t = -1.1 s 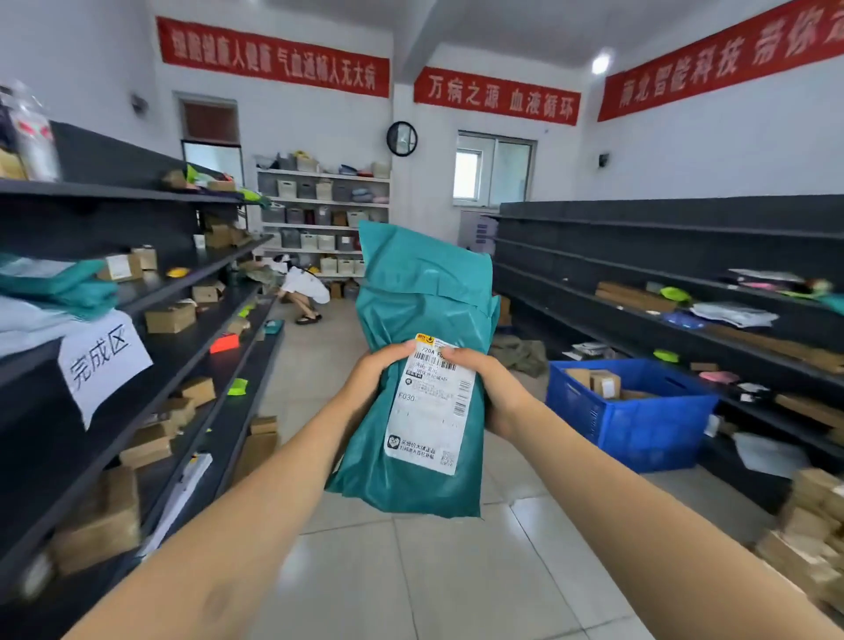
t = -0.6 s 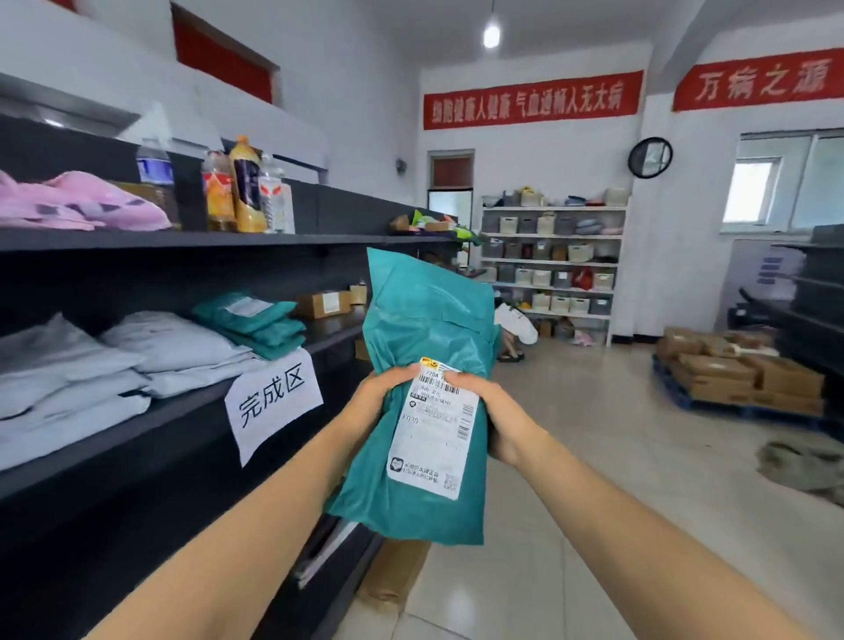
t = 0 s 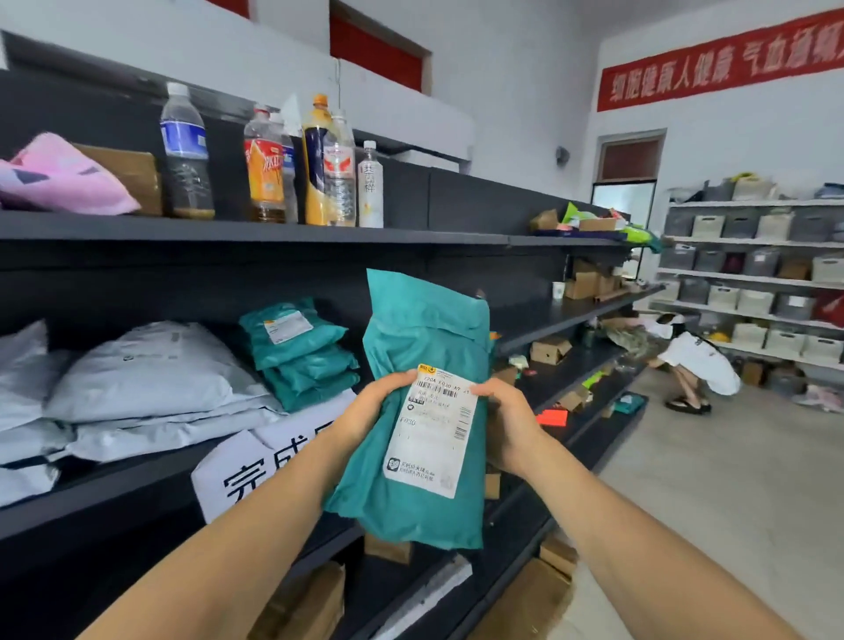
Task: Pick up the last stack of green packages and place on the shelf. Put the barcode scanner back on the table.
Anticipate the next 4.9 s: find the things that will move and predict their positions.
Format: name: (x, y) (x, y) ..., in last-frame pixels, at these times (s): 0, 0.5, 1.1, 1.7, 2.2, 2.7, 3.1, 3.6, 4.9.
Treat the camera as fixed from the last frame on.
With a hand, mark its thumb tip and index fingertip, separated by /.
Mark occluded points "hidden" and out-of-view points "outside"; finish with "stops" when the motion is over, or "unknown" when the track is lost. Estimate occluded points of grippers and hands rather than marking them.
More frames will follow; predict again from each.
stack of green packages: (419, 409) (424, 336) (357, 321) (396, 311) (396, 331) hidden hidden hidden hidden
left hand: (417, 375)/(441, 388) (393, 322)/(407, 327) (331, 319)/(326, 326) (340, 327)/(342, 330) outside unknown
right hand: (463, 394)/(440, 386) (424, 322)/(411, 333) (354, 311)/(338, 323) (381, 314)/(378, 302) (235, 459)/(227, 435) unknown

